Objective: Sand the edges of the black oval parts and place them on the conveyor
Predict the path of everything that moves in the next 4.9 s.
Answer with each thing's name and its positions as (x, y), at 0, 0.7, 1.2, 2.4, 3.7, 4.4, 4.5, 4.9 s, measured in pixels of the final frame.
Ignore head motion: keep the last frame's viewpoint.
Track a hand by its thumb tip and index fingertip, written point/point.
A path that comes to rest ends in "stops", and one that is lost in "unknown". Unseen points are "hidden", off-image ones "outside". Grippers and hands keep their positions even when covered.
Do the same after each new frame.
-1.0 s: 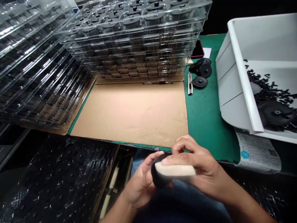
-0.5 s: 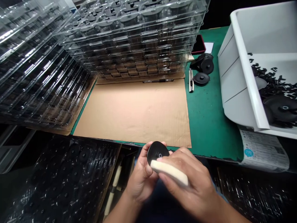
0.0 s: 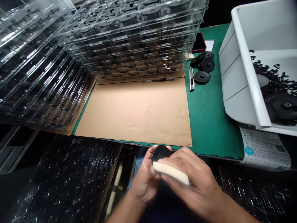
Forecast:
cream sanding pad: (171, 172) (173, 171) (179, 181) (181, 161) (185, 166) (182, 173) (197, 164) (196, 180)
black oval part: (161, 159) (162, 160) (162, 161) (162, 165) (166, 171) (165, 169) (165, 166) (166, 161)
left hand: (156, 166)/(157, 146) (157, 168)/(159, 147) (155, 165)/(159, 146) (157, 186)/(159, 146) (156, 171)/(170, 153) (156, 170)/(167, 152) (155, 167)/(168, 150) (161, 171)/(162, 145)
right hand: (162, 173)/(157, 165) (165, 172)/(160, 162) (174, 181)/(166, 172) (179, 162)/(169, 155) (184, 163)/(172, 155) (179, 169)/(168, 160) (185, 165)/(179, 151) (182, 176)/(175, 148)

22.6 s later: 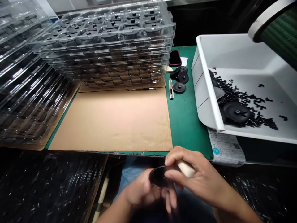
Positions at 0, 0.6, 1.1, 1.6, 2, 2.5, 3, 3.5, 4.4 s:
cream sanding pad: (186, 168) (187, 164) (176, 174) (169, 175) (166, 176) (161, 181) (168, 169) (157, 173) (171, 175)
black oval part: (161, 177) (153, 177) (151, 180) (156, 179) (155, 180) (152, 179) (152, 167) (150, 160) (147, 162)
left hand: (148, 175)/(180, 185) (141, 189)/(158, 157) (139, 190)/(156, 159) (144, 186)/(158, 159) (145, 186)/(158, 160) (145, 184)/(157, 159) (149, 180)/(150, 151) (145, 174)/(147, 148) (139, 166)/(147, 146)
right hand: (166, 173)/(166, 169) (190, 169)/(168, 151) (172, 174)/(165, 164) (168, 172)/(157, 165) (165, 173)/(154, 165) (165, 174)/(153, 170) (159, 171)/(158, 157) (153, 177)/(149, 163) (168, 174)/(159, 163)

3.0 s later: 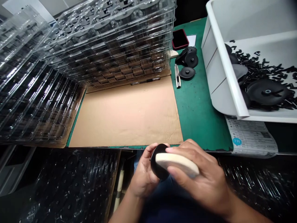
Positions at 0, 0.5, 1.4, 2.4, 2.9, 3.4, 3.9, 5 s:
cream sanding pad: (177, 164) (165, 169) (182, 170) (175, 164) (170, 184) (176, 174) (170, 167) (173, 164)
black oval part: (161, 162) (158, 154) (155, 157) (156, 171) (153, 162) (150, 164) (158, 174) (151, 169)
left hand: (158, 176)/(157, 146) (153, 169)/(154, 142) (147, 161)/(155, 140) (146, 194)/(150, 147) (149, 179)/(149, 144) (141, 173)/(152, 146) (148, 177)/(161, 154) (151, 147)/(160, 180)
right hand: (168, 166)/(166, 152) (162, 173)/(156, 159) (179, 168)/(168, 158) (175, 167)/(163, 159) (162, 182)/(155, 174) (172, 172)/(163, 162) (172, 165)/(159, 158) (167, 166)/(162, 157)

